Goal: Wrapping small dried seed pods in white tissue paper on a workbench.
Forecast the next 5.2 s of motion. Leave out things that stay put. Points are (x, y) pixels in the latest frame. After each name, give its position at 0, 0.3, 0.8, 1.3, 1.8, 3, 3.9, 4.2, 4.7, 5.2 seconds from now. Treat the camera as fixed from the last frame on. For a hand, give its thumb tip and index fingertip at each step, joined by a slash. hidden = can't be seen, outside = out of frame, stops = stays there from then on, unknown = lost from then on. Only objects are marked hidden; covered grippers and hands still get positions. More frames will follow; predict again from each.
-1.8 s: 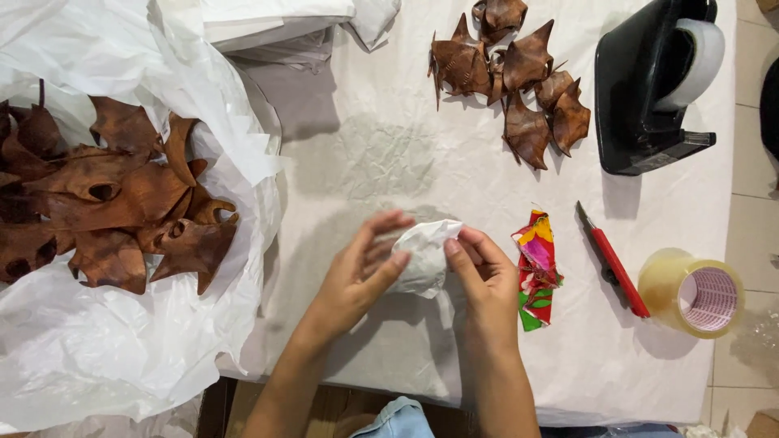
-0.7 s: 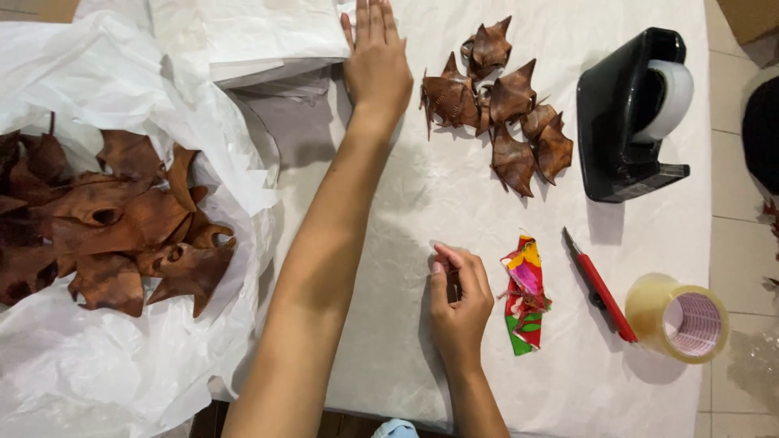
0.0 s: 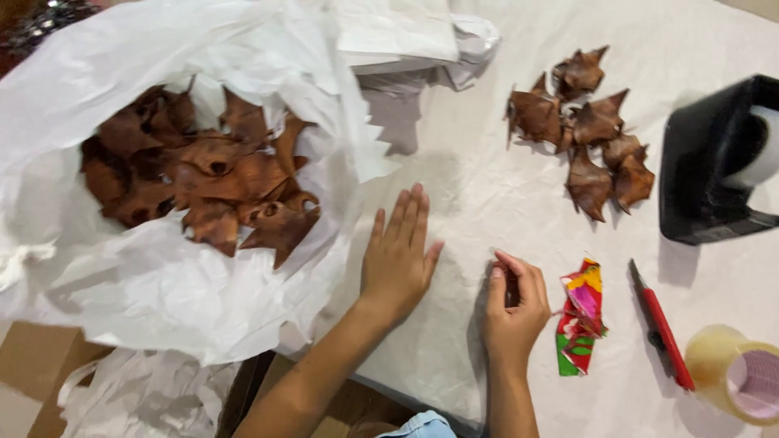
long crumpled white tissue sheet: hidden hidden hidden hidden outside (85, 380) (471, 275) (463, 272) (451, 268) (460, 260)
left hand: (440, 243)/(424, 195) (417, 299)/(403, 252) (319, 406)/(310, 362) outside outside outside (417, 274)/(414, 282) (410, 278)/(405, 284) (375, 260)/(371, 265) (395, 271)/(383, 260)
right hand: (502, 269)/(496, 254) (494, 276)/(489, 260) (474, 271)/(471, 257) (474, 288)/(470, 273) (481, 286)/(473, 269) (493, 278)/(490, 262) (525, 303)/(550, 297) (511, 285)/(520, 276) (567, 292)/(570, 282) (570, 305)/(560, 293)

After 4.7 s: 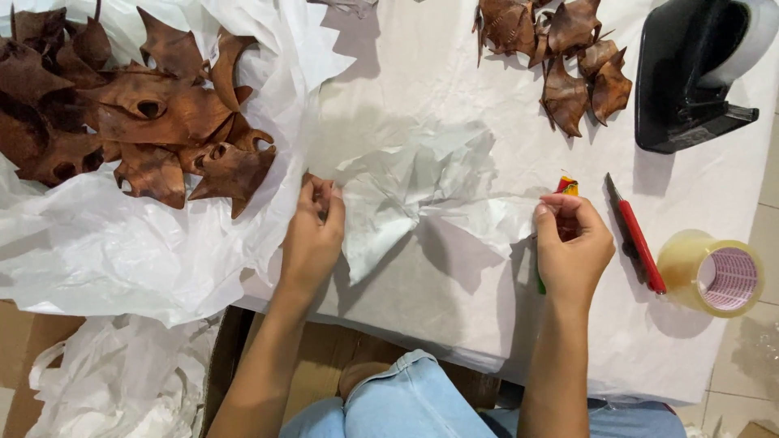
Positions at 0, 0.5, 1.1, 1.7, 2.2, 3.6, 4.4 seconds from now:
long crumpled white tissue sheet: (422, 197) (430, 185) (428, 147) (439, 148) (420, 188) (433, 210) (435, 216)
left hand: (339, 196)/(336, 203) (362, 205)/(347, 194) (410, 182)/(424, 169) (433, 214)/(436, 169) (402, 203)/(438, 192) (447, 230)/(444, 202) (465, 249)/(442, 203)
right hand: (542, 211)/(544, 200) (545, 220)/(535, 208) (462, 192)/(453, 192) (454, 186)/(471, 187) (460, 200)/(468, 166) (489, 209)/(475, 211) (503, 223)/(489, 216)

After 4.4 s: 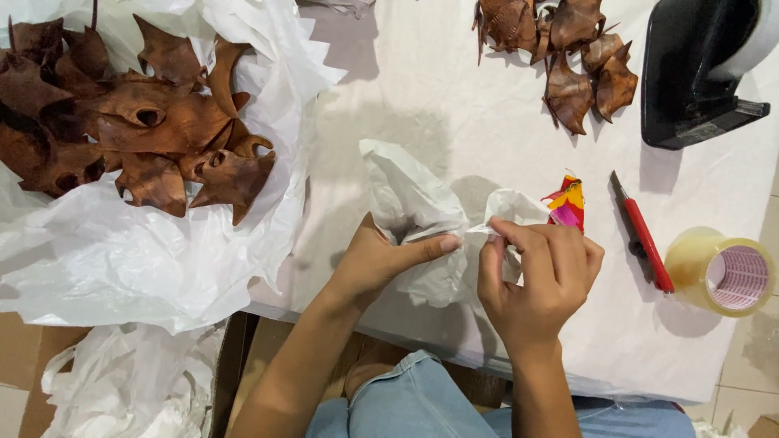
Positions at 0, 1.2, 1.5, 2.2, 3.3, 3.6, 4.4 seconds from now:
long crumpled white tissue sheet: (436, 221) (416, 229) (435, 222) (443, 223) (427, 227) (422, 225) (429, 214)
left hand: (467, 255)/(443, 207) (419, 212)/(401, 189) (454, 216)/(436, 190) (459, 227)/(453, 206) (478, 231)/(444, 202) (462, 237)/(438, 231) (426, 264)/(456, 255)
right hand: (505, 229)/(491, 222) (514, 228)/(506, 218) (489, 220)/(476, 202) (459, 231)/(469, 207) (503, 216)/(497, 223) (514, 223)/(508, 215) (472, 232)/(492, 203)

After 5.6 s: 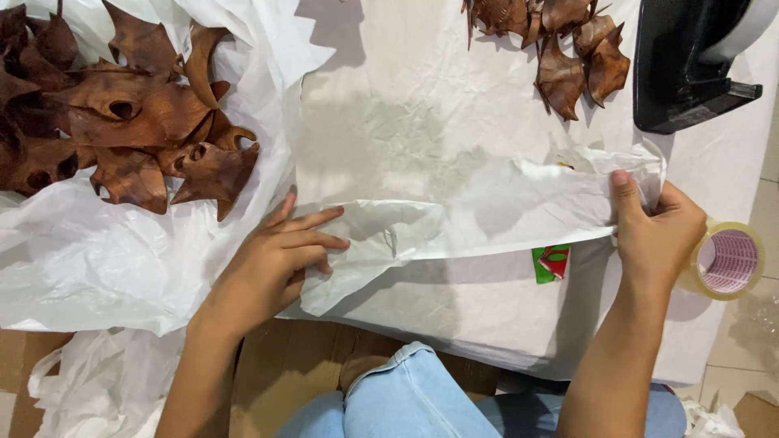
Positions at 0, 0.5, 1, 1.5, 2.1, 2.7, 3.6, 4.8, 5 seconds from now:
long crumpled white tissue sheet: (481, 219) (464, 194) (444, 207) (423, 173) (417, 170) (430, 177) (431, 148) (440, 126) (435, 127)
colorful floral wrapper scrap: (551, 259) (551, 259) (551, 259) (551, 259) (551, 259) (551, 259) (541, 209) (589, 195) (589, 195)
left hand: (304, 268)/(321, 278) (360, 241)/(387, 203) (432, 226)/(399, 134) (425, 211)/(411, 143) (408, 158)/(398, 103) (415, 112)/(414, 75) (483, 285)/(480, 181) (474, 252)/(460, 172) (447, 273)/(446, 218)
right hand: (617, 168)/(651, 224) (604, 190)/(599, 224) (575, 257)/(569, 296) (446, 203)/(426, 185) (412, 223)/(434, 163) (519, 224)/(529, 175) (493, 234)/(519, 211) (576, 112)/(590, 102) (578, 102)/(578, 107)

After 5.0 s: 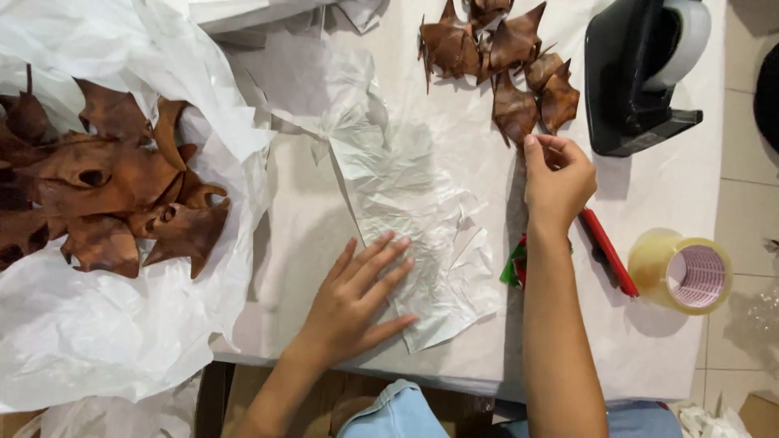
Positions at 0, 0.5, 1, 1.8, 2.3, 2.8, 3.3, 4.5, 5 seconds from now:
long crumpled white tissue sheet: (396, 183) (396, 183) (396, 183) (396, 183) (396, 183) (383, 179) (386, 172) (390, 169) (394, 165)
small brown pointed seed pod: (514, 111) (434, 224) (419, 251) (419, 251) (409, 251) (413, 241) hidden hidden hidden
left hand: (419, 316)/(414, 262) (418, 354)/(417, 299) (417, 362)/(409, 317) (405, 322)/(410, 312) (399, 311)/(408, 305) (417, 270)/(413, 267) (417, 243)/(419, 242) (446, 266)/(442, 231) (447, 280)/(444, 232)
right hand: (532, 137)/(533, 141) (475, 234)/(476, 228) (496, 210)/(492, 201) (537, 140)/(541, 137) (432, 254)/(421, 246) (452, 267)/(421, 259) (441, 236)/(456, 236) (478, 270)/(491, 267) (457, 291)/(453, 267)

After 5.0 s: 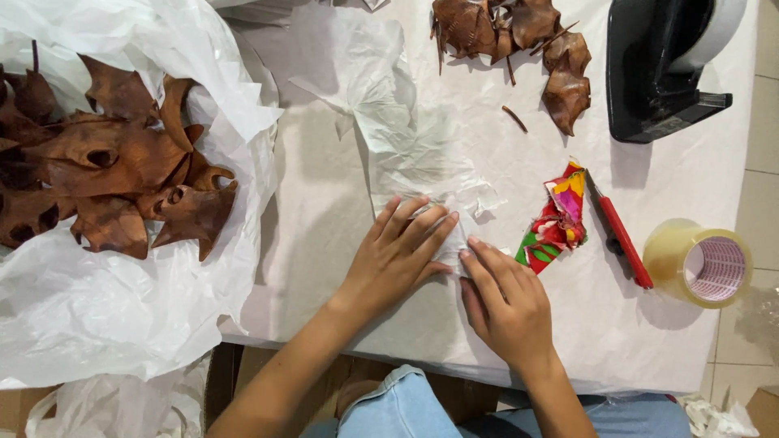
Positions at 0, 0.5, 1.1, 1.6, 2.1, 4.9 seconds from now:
long crumpled white tissue sheet: (404, 146) (425, 140) (430, 133) (429, 139) (412, 136) (430, 158)
left hand: (456, 267)/(454, 217) (449, 290)/(451, 219) (440, 255)/(444, 215) (440, 267)/(445, 212) (424, 249)/(437, 207) (466, 256)/(453, 208)
right hand: (466, 278)/(463, 253) (460, 275)/(455, 264) (443, 215)/(454, 192) (480, 284)/(467, 284) (471, 267)/(479, 235) unknown

